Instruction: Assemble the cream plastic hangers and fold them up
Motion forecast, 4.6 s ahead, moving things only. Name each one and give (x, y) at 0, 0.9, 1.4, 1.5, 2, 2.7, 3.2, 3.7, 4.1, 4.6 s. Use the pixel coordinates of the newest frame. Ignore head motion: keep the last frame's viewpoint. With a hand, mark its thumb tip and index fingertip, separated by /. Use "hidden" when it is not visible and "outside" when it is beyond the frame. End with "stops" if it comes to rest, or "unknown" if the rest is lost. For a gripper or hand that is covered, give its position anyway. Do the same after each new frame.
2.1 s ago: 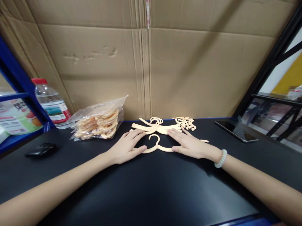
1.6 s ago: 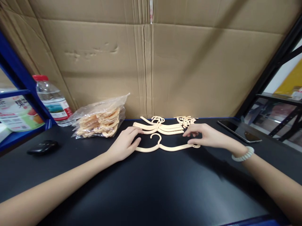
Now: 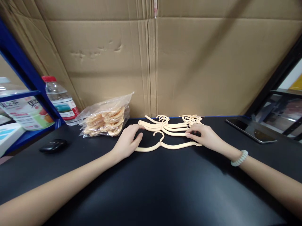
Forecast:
small cream hanger end piece: hidden hidden hidden hidden (200, 127) (207, 113) (192, 121) (199, 120) (195, 128) (195, 128)
right hand: (186, 135)/(186, 136) (207, 121)/(203, 121) (203, 127)/(201, 128) (202, 127)/(200, 128) (200, 127)/(198, 128) (209, 111)/(207, 112) (196, 122)/(195, 121) (193, 128)/(193, 124) (193, 129)/(193, 132) (190, 131)/(193, 134)

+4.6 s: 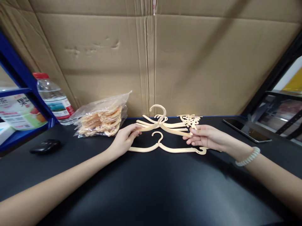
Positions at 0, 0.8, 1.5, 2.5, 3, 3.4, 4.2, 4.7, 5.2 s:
cream plastic hanger: (159, 125) (160, 125) (157, 119) (160, 156) (161, 147) (163, 144) stops
small cream hanger end piece: (193, 127) (195, 123) (198, 120) (209, 155) (204, 148) (202, 141) (206, 137) (206, 138) (201, 140)
left hand: (140, 131)/(143, 130) (140, 131)/(143, 130) (139, 129)/(144, 129) (136, 156)/(134, 156) (137, 151)/(136, 151) (142, 149)/(142, 149) (145, 150)/(149, 148) stops
right hand: (189, 130)/(192, 134) (187, 130)/(192, 132) (189, 125)/(188, 124) (211, 155)/(211, 152) (205, 148)/(208, 146) (204, 140)/(206, 140) (183, 145)/(174, 144) stops

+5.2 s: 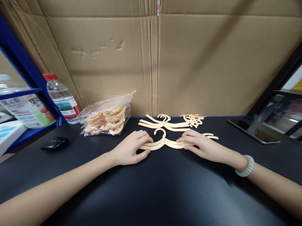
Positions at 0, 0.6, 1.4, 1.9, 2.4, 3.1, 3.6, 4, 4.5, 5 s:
cream plastic hanger: (164, 126) (164, 126) (164, 126) (164, 126) (164, 126) (162, 127) (159, 121) (164, 121) (162, 122) (162, 123)
small cream hanger end piece: hidden hidden hidden hidden (197, 121) (195, 123) (203, 112) (198, 121) (209, 121) (202, 123)
left hand: (148, 151)/(153, 146) (148, 150)/(152, 145) (148, 150)/(153, 144) (148, 145)/(150, 141) (141, 128)/(145, 122) (143, 131)/(144, 130) (142, 126)/(142, 127) (144, 129)/(139, 130) (143, 131)/(137, 131) (142, 131)/(136, 131)
right hand: (185, 146)/(176, 144) (185, 147)/(176, 144) (185, 147)/(176, 144) (204, 120)/(197, 121) (201, 123)/(197, 123) (195, 126)/(190, 127) (205, 114)/(202, 111) (201, 117)/(197, 118) (195, 123)/(194, 123) (194, 125)/(194, 129)

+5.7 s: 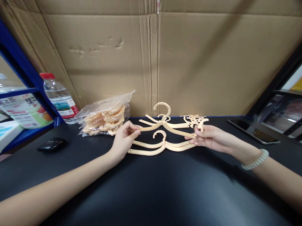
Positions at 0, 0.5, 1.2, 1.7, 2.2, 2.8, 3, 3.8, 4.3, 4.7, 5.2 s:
cream plastic hanger: (165, 146) (165, 146) (165, 146) (165, 146) (164, 141) stops
cream plastic hanger: (163, 124) (161, 120) (165, 122) (170, 153) (165, 143) stops
small cream hanger end piece: (200, 126) (204, 123) (210, 117) (212, 147) (205, 142) (206, 149) (206, 144) (205, 140) stops
left hand: (142, 132)/(136, 132) (142, 131)/(136, 132) (146, 130)/(146, 128) (143, 162)/(143, 165) (138, 147)/(141, 145) (137, 145)/(140, 146) (137, 145)/(141, 145) (138, 144)/(143, 144) (138, 147)/(143, 147) stops
right hand: (193, 132)/(198, 134) (193, 128)/(197, 129) (214, 112)/(212, 114) (214, 145)/(214, 144) (209, 139)/(209, 140) (202, 154)/(190, 135) (202, 148)/(194, 139) (204, 126)/(199, 126) (209, 122)/(204, 123) (202, 125)/(198, 123) (202, 125)/(199, 125)

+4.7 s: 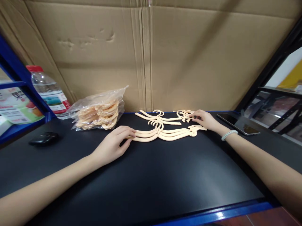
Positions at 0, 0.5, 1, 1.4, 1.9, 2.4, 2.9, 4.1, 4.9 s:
cream plastic hanger: (157, 119) (157, 119) (157, 119) (157, 119) (157, 119) (157, 118) (155, 122) (152, 127) (150, 124)
small cream hanger end piece: (190, 116) (190, 116) (190, 117) (192, 114) (197, 106) (193, 113) (192, 107) (191, 119) (189, 118)
left hand: (130, 139)/(136, 139) (130, 138)/(135, 139) (129, 138)/(134, 138) (129, 136)/(134, 134) (142, 119)/(146, 116) (146, 118)/(146, 119) (143, 133)/(145, 128) (142, 136)/(144, 134) (142, 135)/(143, 133)
right hand: (192, 119)/(188, 117) (192, 119)/(189, 119) (192, 119)/(191, 120) (194, 116)/(193, 115) (202, 104)/(200, 106) (196, 109)/(194, 111) (186, 119)/(188, 113) (185, 124)/(186, 129) (181, 124)/(187, 127)

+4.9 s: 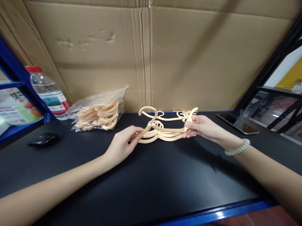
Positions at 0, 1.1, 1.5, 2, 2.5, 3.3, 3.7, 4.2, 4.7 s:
cream plastic hanger: (151, 124) (148, 119) (148, 120) (144, 116) (144, 115) (158, 139) (157, 135) stops
small cream hanger end piece: (190, 118) (193, 113) (193, 114) (193, 116) (191, 121) (197, 137) (194, 134) (193, 132) (195, 136)
left hand: (143, 135)/(144, 133) (141, 134)/(143, 131) (140, 134)/(143, 130) (139, 132)/(140, 128) (138, 132)/(139, 129) (144, 144)/(144, 146) (139, 139)/(144, 139) stops
right hand: (182, 124)/(188, 127) (182, 120)/(188, 124) (183, 119)/(184, 122) (190, 120)/(188, 121) (192, 121)/(195, 120) (198, 136)/(201, 135) (196, 135)/(199, 134) (196, 131)/(199, 129) (196, 132)/(198, 131)

